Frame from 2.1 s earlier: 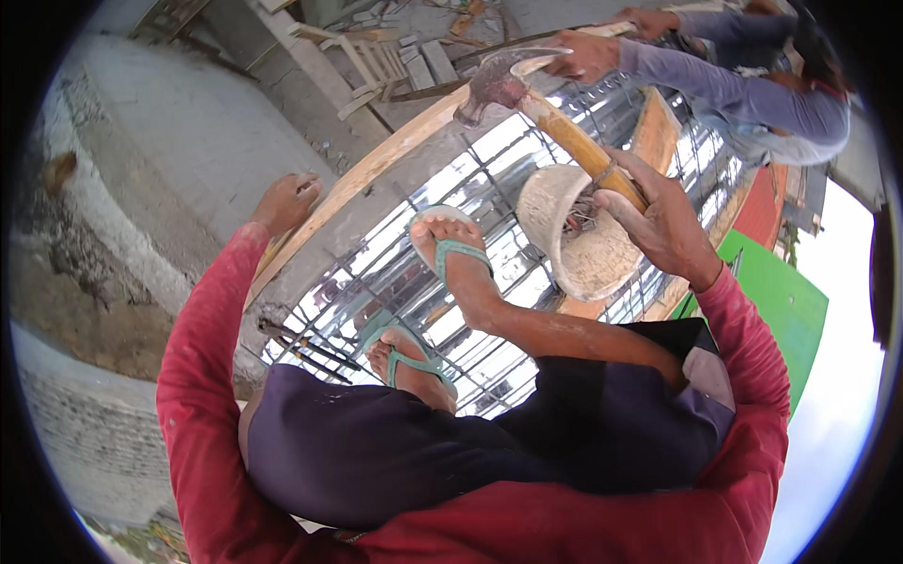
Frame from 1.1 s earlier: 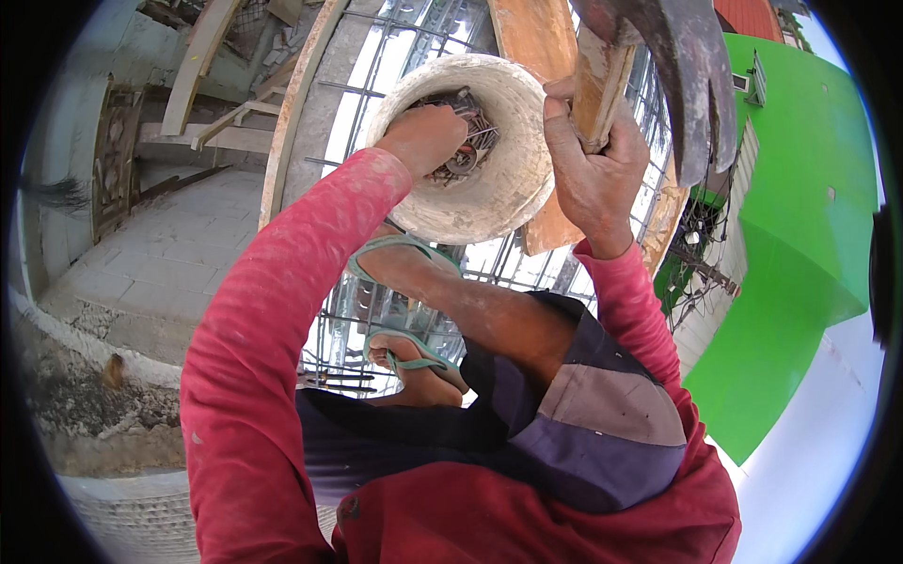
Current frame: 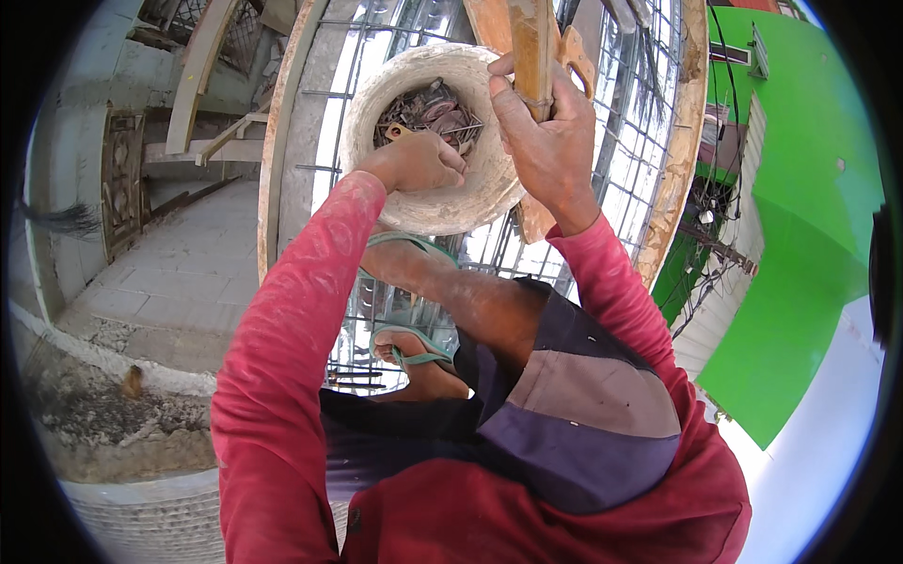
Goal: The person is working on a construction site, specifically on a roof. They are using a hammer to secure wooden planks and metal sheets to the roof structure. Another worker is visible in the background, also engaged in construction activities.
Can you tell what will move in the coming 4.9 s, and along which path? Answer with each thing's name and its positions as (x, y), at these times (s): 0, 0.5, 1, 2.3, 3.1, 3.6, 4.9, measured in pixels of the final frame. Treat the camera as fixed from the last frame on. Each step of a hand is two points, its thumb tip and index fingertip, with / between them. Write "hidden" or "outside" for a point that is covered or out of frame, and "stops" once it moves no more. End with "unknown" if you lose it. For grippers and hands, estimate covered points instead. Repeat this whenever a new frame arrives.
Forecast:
claw hammer with wooden handle: (533, 35) (530, 35) (538, 20) (522, 24) (82, 235) (225, 327) (225, 334)
long narrow wooden plank: (282, 99) (282, 99) (282, 99) (282, 99) (282, 99) (320, 150) (307, 178)
left hand: (455, 173)/(451, 170) (429, 136)/(423, 142) (442, 139)/(443, 147) (447, 125)/(452, 127) (244, 346)/(250, 344) (285, 315)/(288, 314) (290, 352)/(293, 348)
right hand: (497, 90)/(494, 76) (492, 79)/(490, 66) (495, 87)/(493, 78) (491, 75)/(491, 67) (112, 261)/(117, 220) (249, 325)/(239, 307) (238, 330)/(221, 321)

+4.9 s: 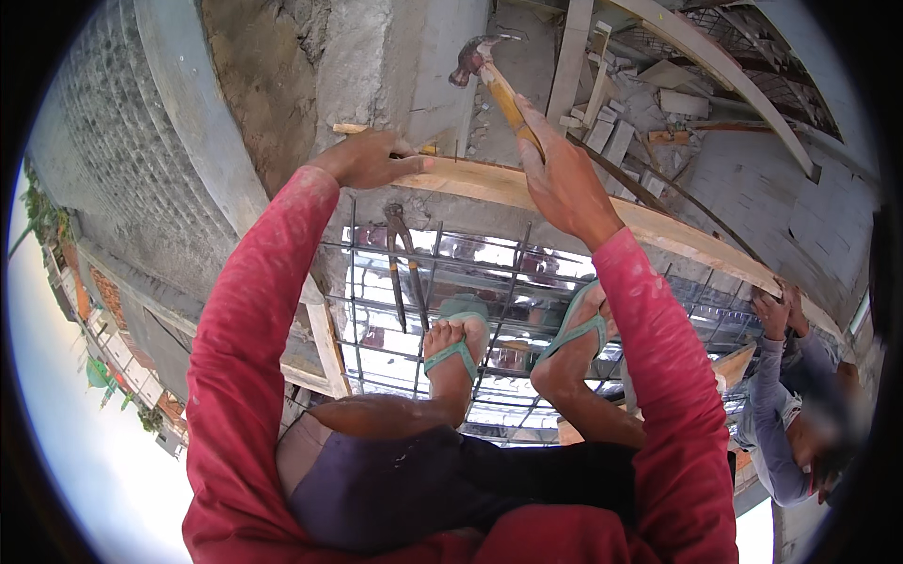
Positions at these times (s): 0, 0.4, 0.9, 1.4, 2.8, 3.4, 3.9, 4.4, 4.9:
claw hammer with wooden handle: (505, 102) (499, 130) (486, 104) (523, 39) (588, 38) (520, 116) (522, 103) (852, 302) (774, 446)
long narrow wooden plank: (621, 216) (616, 211) (602, 204) (594, 202) (590, 207) (594, 208) (591, 207) (637, 217) (653, 216)
left hand: (420, 175)/(410, 165) (400, 186)/(408, 161) (404, 187)/(407, 162) (406, 188)/(411, 166) (394, 200)/(405, 169) (391, 196)/(401, 165) (398, 196)/(402, 168) (466, 193)/(482, 170) (457, 185)/(474, 157)
right hand: (525, 142)/(525, 99) (518, 167)/(515, 124) (515, 127)/(505, 88) (551, 92)/(544, 48) (582, 76)/(576, 83) (548, 127)/(550, 131) (543, 123)/(545, 128) (828, 293)/(823, 271) (756, 447)/(754, 440)

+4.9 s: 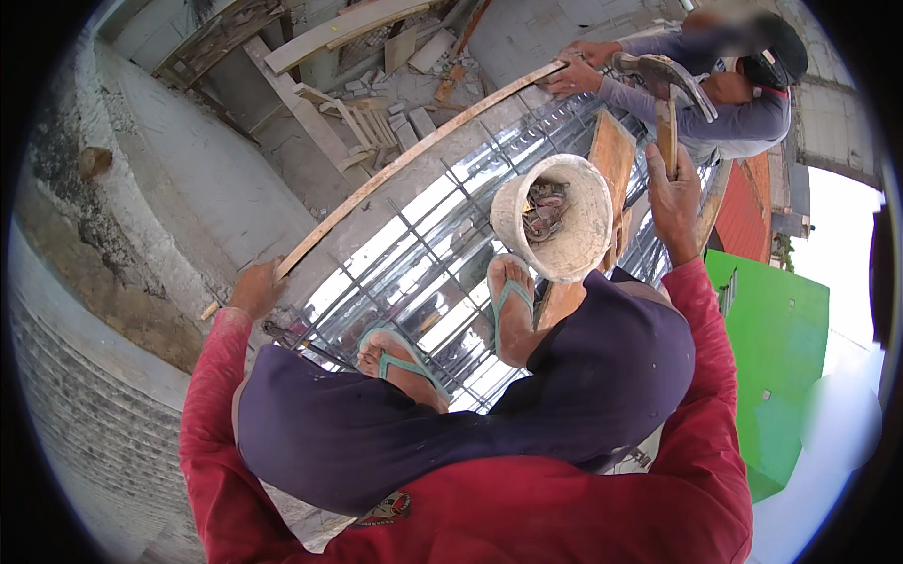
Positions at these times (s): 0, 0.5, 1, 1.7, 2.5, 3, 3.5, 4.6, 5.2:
claw hammer with wooden handle: (666, 124) (687, 162) (676, 172) (655, 174) (656, 174) (651, 176) (656, 171) (692, 139) (678, 127)
long narrow wooden plank: (412, 152) (450, 148) (450, 148) (450, 148) (450, 148) (450, 148) (450, 148) (471, 119) (427, 131)
left hand: (287, 279)/(282, 255) (495, 236)/(500, 224) (520, 208)/(519, 210) (501, 227)/(494, 226) (501, 229)/(490, 225) (492, 234)/(484, 232) (515, 219)/(505, 218) (403, 166)/(388, 166) (279, 272)/(264, 247)
right hand: (650, 147)/(650, 147) (632, 159)/(625, 168) (625, 170)/(617, 180) (622, 172)/(613, 172) (621, 169)/(612, 174) (616, 167)/(607, 172) (616, 164)/(611, 172) (633, 124)/(628, 124) (628, 116)/(625, 119)

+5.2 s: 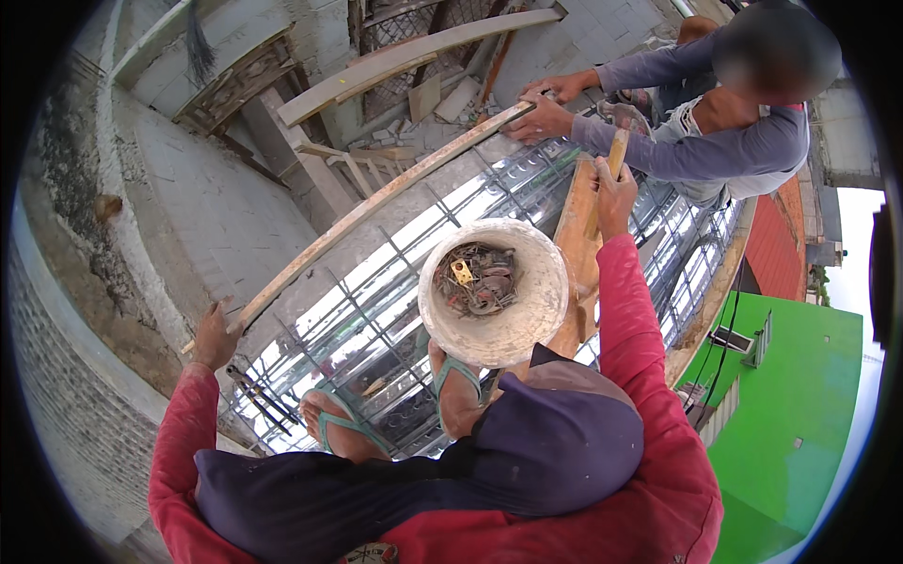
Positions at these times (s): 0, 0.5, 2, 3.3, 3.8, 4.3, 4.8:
claw hammer with wooden handle: (614, 162) (600, 155) (389, 60) stops
long narrow wooden plank: (384, 195) (385, 193) (390, 194) (378, 207) (364, 208) (359, 212) (357, 211)
left hand: (239, 325)/(229, 302) (250, 329)/(242, 310) (257, 323)/(249, 306) (254, 327)/(259, 311) stops
right hand: (601, 158)/(600, 162) (600, 157)/(599, 163) (642, 154)/(635, 143) (432, 192)/(443, 171) (441, 173)/(444, 164) (440, 178)/(444, 166) (431, 186)/(443, 163)

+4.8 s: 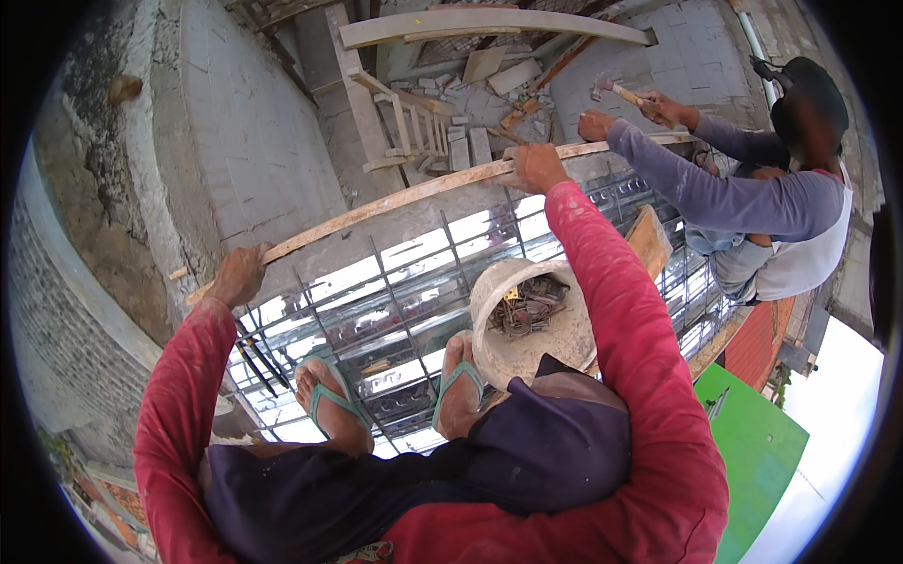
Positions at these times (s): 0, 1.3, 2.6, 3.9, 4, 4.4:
long narrow wooden plank: (427, 188) (422, 191) (424, 192) (413, 196) (405, 198) (400, 205)
left hand: (261, 264)/(269, 247) (259, 263)/(270, 246) (260, 263)/(270, 245) (269, 264)/(270, 247) (268, 266)/(263, 249) (260, 268)/(244, 251)

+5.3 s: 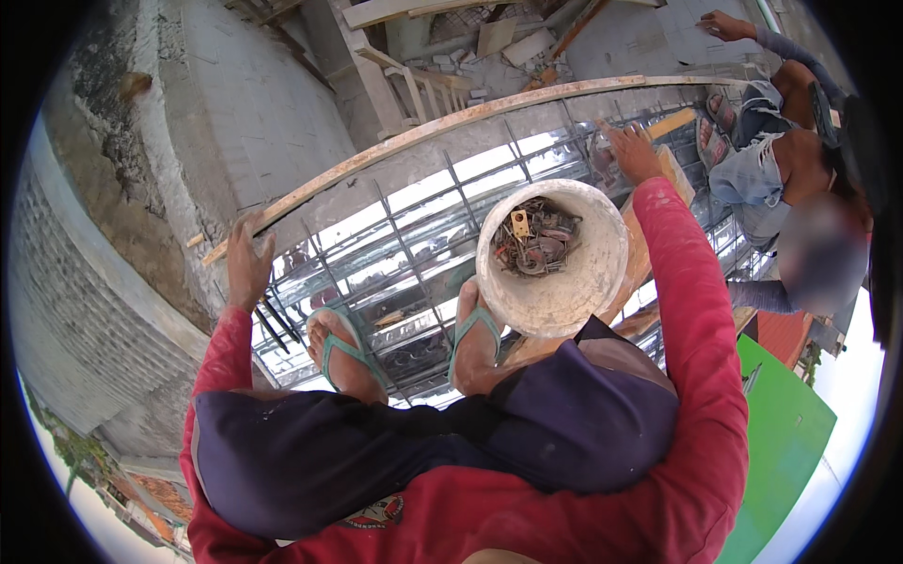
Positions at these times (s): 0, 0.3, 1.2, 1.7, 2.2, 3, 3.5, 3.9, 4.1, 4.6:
claw hammer with wooden handle: (653, 133) (686, 158) (344, 349) (354, 364) (355, 357) stops
left hand: (271, 237)/(259, 213) (331, 229)/(327, 205) (275, 245)/(297, 273) (311, 283)/(324, 308) (317, 278)/(327, 304) stops
right hand: (613, 141)/(596, 118) (634, 129)/(638, 108) (504, 227)/(501, 214) (513, 230)/(509, 218) (550, 220)/(540, 214) (513, 223)/(516, 213) (585, 217)/(577, 219) (513, 227)/(515, 223) (514, 215)/(515, 213) (507, 231)/(503, 218)

